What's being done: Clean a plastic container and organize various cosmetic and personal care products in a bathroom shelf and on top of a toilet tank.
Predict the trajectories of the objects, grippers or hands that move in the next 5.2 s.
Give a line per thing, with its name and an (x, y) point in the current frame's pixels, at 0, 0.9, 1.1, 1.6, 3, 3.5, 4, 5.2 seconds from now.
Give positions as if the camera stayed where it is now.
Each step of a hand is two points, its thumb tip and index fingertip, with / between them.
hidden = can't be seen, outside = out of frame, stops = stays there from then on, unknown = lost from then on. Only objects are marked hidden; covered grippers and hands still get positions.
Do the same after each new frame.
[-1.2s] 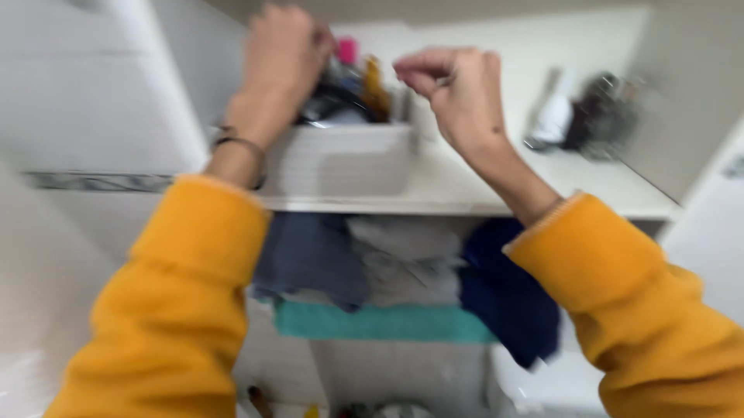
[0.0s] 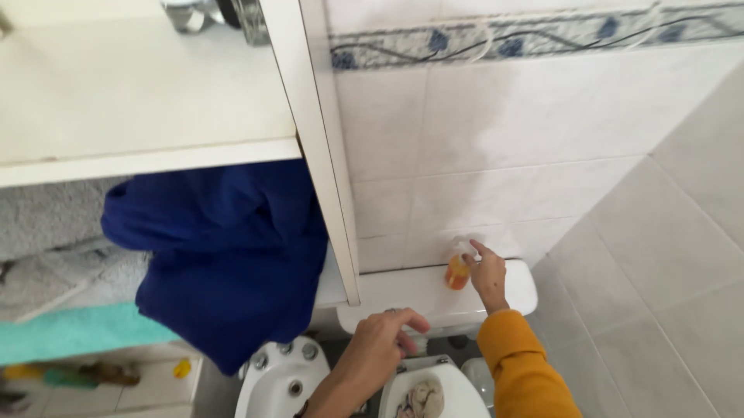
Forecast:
orange spray bottle with clear trigger: (458, 271) (467, 363) outside outside outside stops
off-white cleaning cloth: (420, 398) (420, 398) (420, 398) (420, 398) (420, 398) outside (381, 385) (347, 264)
left hand: (389, 346)/(421, 331) outside/(423, 337) outside/(375, 393) (103, 6)/outside (244, 102)/outside unknown
right hand: (463, 256)/(473, 239) (558, 287)/(521, 261) (513, 327)/(466, 289) (134, 149)/(121, 81) (457, 311)/(452, 305) outside (412, 390)/(404, 384) (342, 240)/(335, 208)

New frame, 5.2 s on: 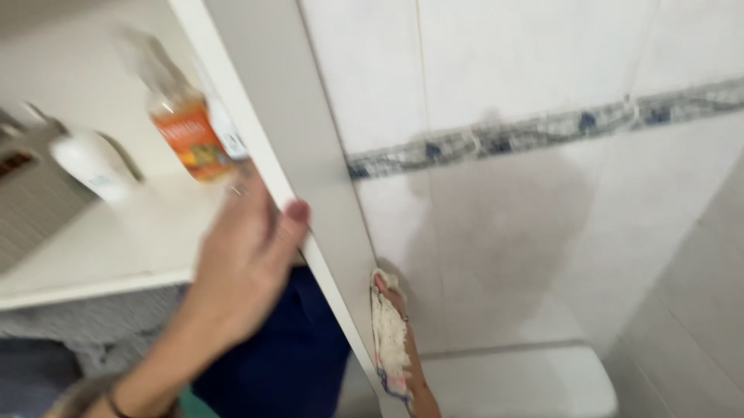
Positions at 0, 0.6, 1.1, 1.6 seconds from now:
off-white cleaning cloth: (389, 334) outside (401, 386) hidden
left hand: (302, 194)/(290, 156) (143, 178)/(226, 142) outside/(25, 380) outside
right hand: (385, 311)/(379, 279) (220, 83)/(200, 42) (438, 355)/(440, 327) outside

